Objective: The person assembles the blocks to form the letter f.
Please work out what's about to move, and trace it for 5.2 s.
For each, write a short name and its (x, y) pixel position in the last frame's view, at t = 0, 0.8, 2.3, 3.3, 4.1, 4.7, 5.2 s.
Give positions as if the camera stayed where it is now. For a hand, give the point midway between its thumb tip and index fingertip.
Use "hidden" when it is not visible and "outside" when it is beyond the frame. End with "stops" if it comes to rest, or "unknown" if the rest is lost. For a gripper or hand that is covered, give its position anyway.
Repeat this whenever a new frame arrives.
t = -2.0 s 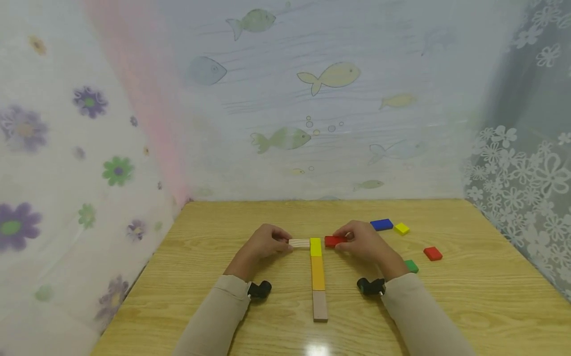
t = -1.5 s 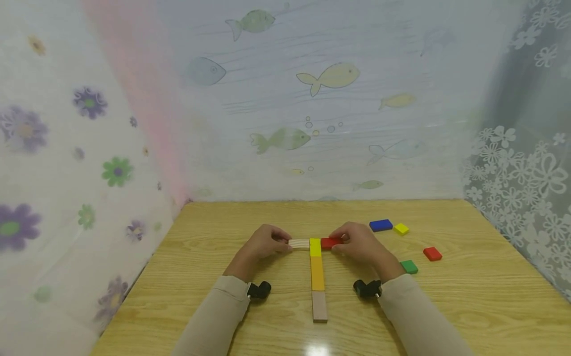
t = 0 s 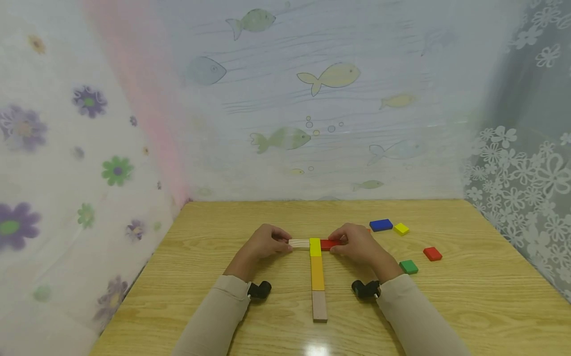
right hand: (327, 245) (327, 246) (339, 234) (357, 231) (360, 236) (360, 236) (357, 229)

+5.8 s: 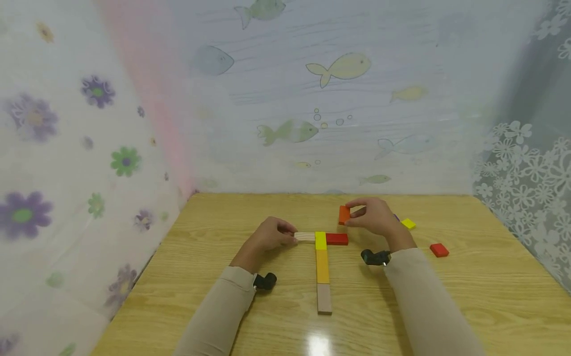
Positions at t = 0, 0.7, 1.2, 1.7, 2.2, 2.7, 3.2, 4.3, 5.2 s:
red-orange block: (344, 216) (328, 216) (321, 220) (319, 222) (320, 223) stops
right hand: (342, 215) (325, 217) (319, 220) (317, 223) (317, 224) (317, 224) (316, 225) (318, 227) (337, 219)

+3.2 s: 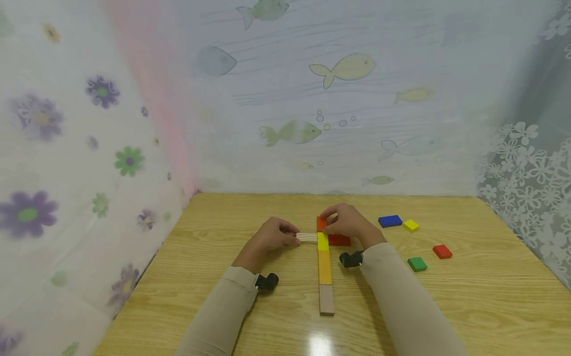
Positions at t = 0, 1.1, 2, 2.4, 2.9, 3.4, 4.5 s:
right hand: (318, 225) (319, 227) (339, 219) (359, 217) (376, 221) (385, 220) (385, 220)

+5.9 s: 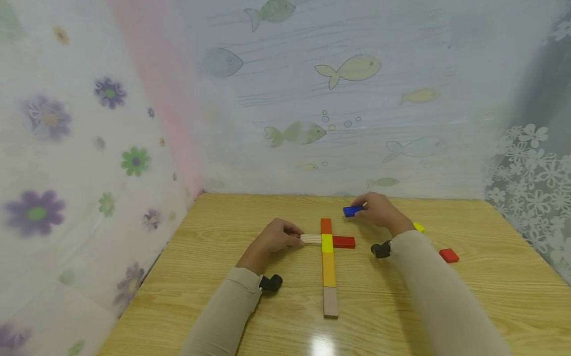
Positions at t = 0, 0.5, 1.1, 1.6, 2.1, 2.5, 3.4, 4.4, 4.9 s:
blue block: (353, 211) (343, 212) (341, 218) stops
right hand: (351, 211) (341, 211) (338, 218) (335, 215) (335, 218) (336, 218) (330, 220) (332, 223) (336, 217)

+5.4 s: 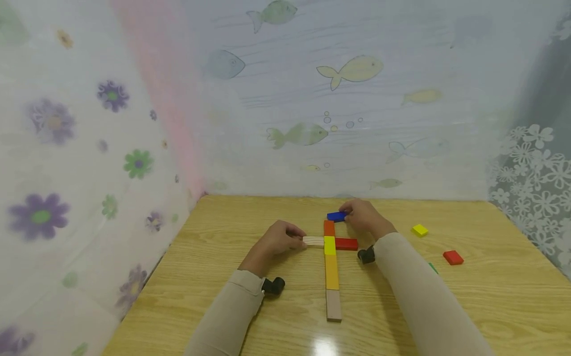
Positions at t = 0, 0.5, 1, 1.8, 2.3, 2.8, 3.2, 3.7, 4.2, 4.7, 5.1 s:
small yellow block: (420, 230) (420, 230) (420, 230) (420, 230) (420, 229) (419, 229) (417, 227) (407, 222) (381, 212) (363, 212) (359, 213)
right hand: (340, 215) (342, 212) (361, 210) (410, 220) (416, 231) (416, 230) (413, 227) (403, 223) (376, 214) (362, 214) (358, 215)

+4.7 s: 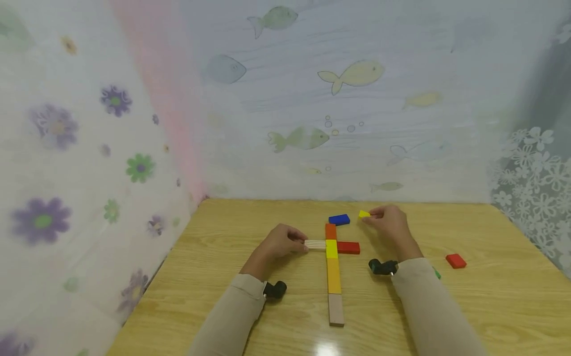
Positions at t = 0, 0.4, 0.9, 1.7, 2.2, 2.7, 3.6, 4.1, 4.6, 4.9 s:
right hand: (363, 216) (359, 218) (359, 220) (358, 220) (357, 221) (357, 221) (370, 217) (396, 223) (425, 228) (438, 239)

